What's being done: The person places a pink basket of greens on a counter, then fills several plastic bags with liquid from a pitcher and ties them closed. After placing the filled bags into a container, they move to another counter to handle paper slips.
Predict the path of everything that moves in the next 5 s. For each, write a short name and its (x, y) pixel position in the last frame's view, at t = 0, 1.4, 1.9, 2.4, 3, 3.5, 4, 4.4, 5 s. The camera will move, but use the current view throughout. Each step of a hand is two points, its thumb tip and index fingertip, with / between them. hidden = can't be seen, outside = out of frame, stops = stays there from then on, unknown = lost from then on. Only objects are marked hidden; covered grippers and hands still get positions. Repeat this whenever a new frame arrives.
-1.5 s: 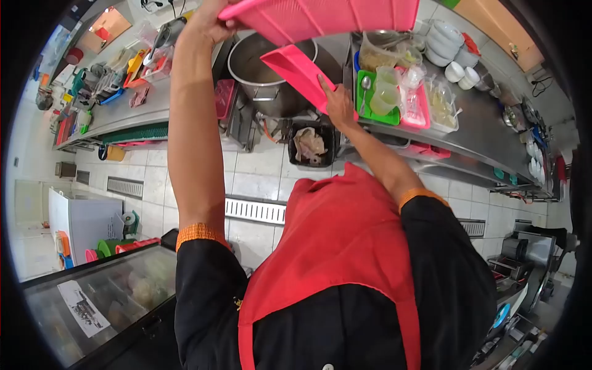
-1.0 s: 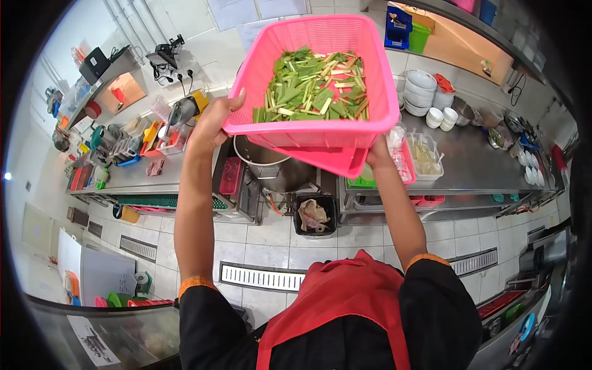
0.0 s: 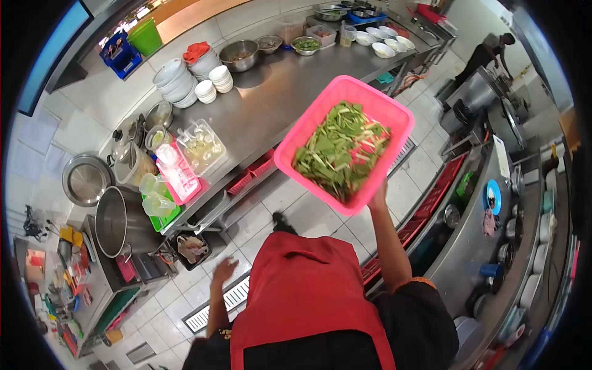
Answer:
pink basket of greens: (344, 144) (282, 77) stops
crumpled clear plastic bag: (167, 155) (167, 155) (163, 151) (154, 181) (162, 149) (164, 151) stops
red-printed plastic bag packet: (181, 179) (181, 179) (181, 179) (180, 178) (178, 176) (180, 176) (182, 176) (184, 176) (158, 159)
left hand: (239, 263)/(234, 254) (193, 221)/(182, 231) (148, 262)/(153, 263) (142, 176)/(132, 173) (157, 138)/(151, 140) (163, 150)/(159, 144) (149, 217)/(158, 216) (164, 178)/(178, 170) (162, 155)/(166, 152)
right hand: (373, 171)/(374, 161) (154, 177)/(159, 200) (152, 139)/(154, 135) (141, 145)/(144, 146) (182, 177)/(181, 175) (183, 171)/(183, 165) (176, 149)/(178, 154) (174, 160)/(177, 162) (170, 152)/(169, 150)

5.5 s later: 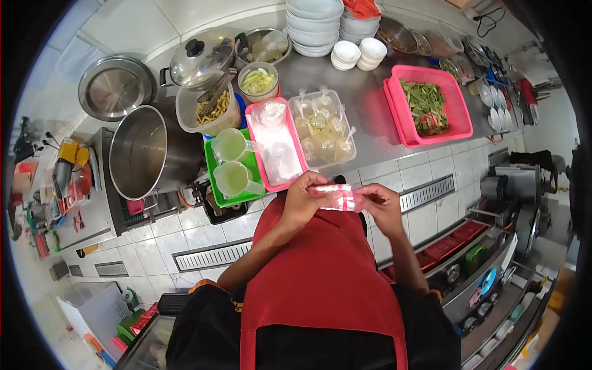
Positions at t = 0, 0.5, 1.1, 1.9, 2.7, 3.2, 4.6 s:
red-printed plastic bag packet: (335, 197) (335, 236) (343, 281) (300, 201) (334, 168) (269, 113) (269, 115)
small clear plastic bag: hidden hidden hidden hidden hidden (282, 184) (350, 124)
left hand: (336, 191)/(326, 184) (308, 206)/(311, 225) (325, 256)/(328, 273) (346, 234)/(341, 200) (334, 170)/(331, 158) (291, 185)/(275, 180) (329, 119)/(334, 123)
right hand: (357, 201)/(355, 195) (352, 244)/(351, 242) (351, 292)/(346, 289) (328, 231)/(322, 226) (345, 148)/(345, 154) (273, 112)/(271, 93) (374, 124)/(369, 130)

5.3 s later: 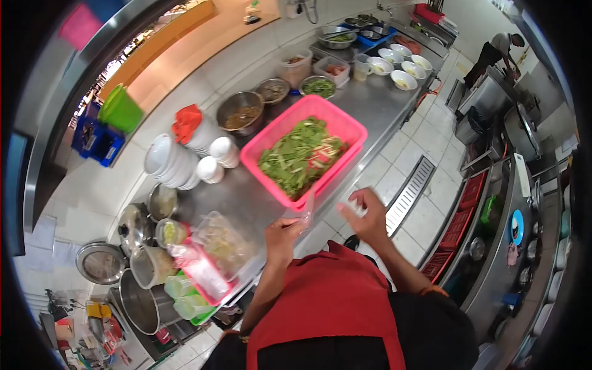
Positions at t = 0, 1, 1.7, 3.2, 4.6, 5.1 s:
small clear plastic bag: (307, 211) (385, 116) (366, 92) (322, 86) (187, 346) (168, 325)
translucent plastic pitcher: (190, 306) (190, 306) hidden hidden (189, 305) (171, 315)
left hand: (302, 226)/(301, 221) (379, 113)/(377, 110) (365, 96)/(363, 93) (328, 81)/(310, 79) (190, 348)/(186, 349) (170, 328)/(163, 319)
right hand: (339, 204)/(347, 198) (393, 117)/(391, 116) (331, 83)/(331, 82) (313, 82)/(309, 82) (195, 306)/(204, 306) (174, 310)/(181, 308)

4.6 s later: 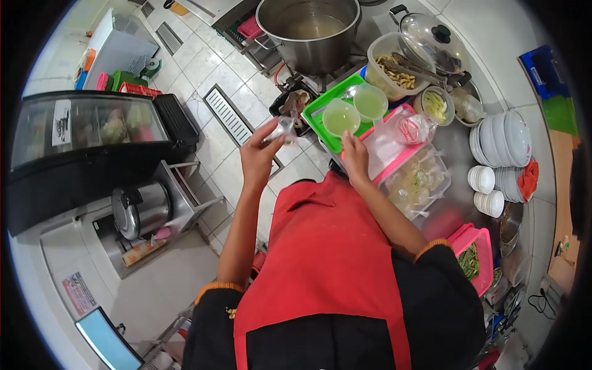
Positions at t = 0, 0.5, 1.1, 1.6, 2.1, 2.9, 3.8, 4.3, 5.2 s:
small clear plastic bag: (284, 129) (311, 88) (333, 89) (345, 90) (346, 95) (338, 102) (350, 28) (330, 41) (249, 9)
translucent plastic pitcher: (341, 119) (337, 103) (342, 100) (357, 100) (372, 105) (366, 122) (339, 118) stops
left hand: (285, 140)/(277, 123) (307, 92)/(321, 79) (327, 99)/(346, 88) (341, 96)/(361, 86) (351, 93)/(366, 84) (349, 104)/(365, 97) outside/(392, 2) outside outside
right hand: (345, 134)/(342, 143) (353, 122)/(355, 132) (364, 112)/(374, 122) (382, 105)/(395, 113) (394, 100)/(406, 106) (384, 105)/(401, 116) (340, 139)/(343, 141) (360, 22)/(375, 16) outside

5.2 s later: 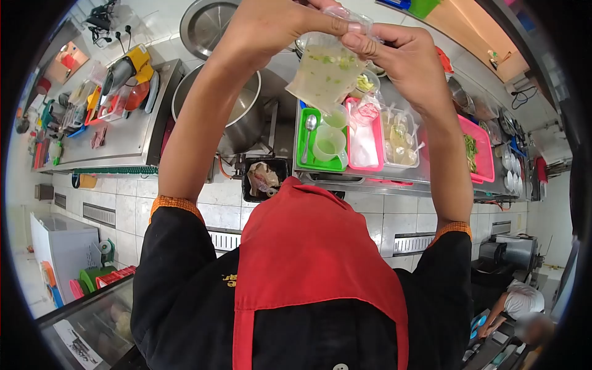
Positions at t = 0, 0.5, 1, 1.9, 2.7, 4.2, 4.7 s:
small clear plastic bag: (327, 67) (343, 118) (324, 157) (276, 190) (272, 190) (273, 184) (254, 175)
left hand: (338, 29)/(336, 17) (319, 150)/(329, 148) (315, 179)/(324, 181) (293, 208)/(298, 206) (293, 204)/(297, 206) (289, 198)/(294, 202) (268, 226)/(262, 219)
right hand: (348, 41)/(351, 45) (345, 97)/(352, 105) (329, 143)/(331, 143) (259, 176)/(262, 168) (255, 176)/(256, 171) (261, 172)/(263, 170) (263, 172)/(261, 170)

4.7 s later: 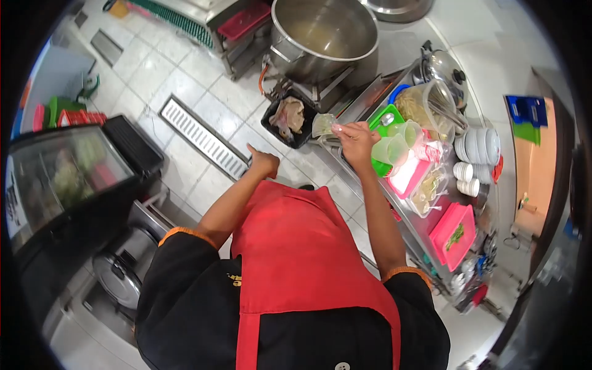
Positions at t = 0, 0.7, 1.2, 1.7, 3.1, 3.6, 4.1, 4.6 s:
small clear plastic bag: (325, 126) (482, 165) (504, 280) (500, 303) (492, 304) (495, 312) (492, 305) (501, 290)
left hand: (284, 170)/(280, 159) (505, 164)/(489, 152) (526, 287)/(519, 274) (510, 311)/(513, 299) (505, 306)/(506, 296) (508, 315)/(508, 308) (506, 306)/(512, 301) (519, 288)/(520, 281)
right hand: (335, 130)/(335, 127) (521, 170)/(520, 164) (539, 282)/(537, 276) (523, 302)/(524, 297) (515, 306)/(516, 302) (517, 315)/(515, 314) (518, 309)/(515, 310) (527, 295)/(527, 292)

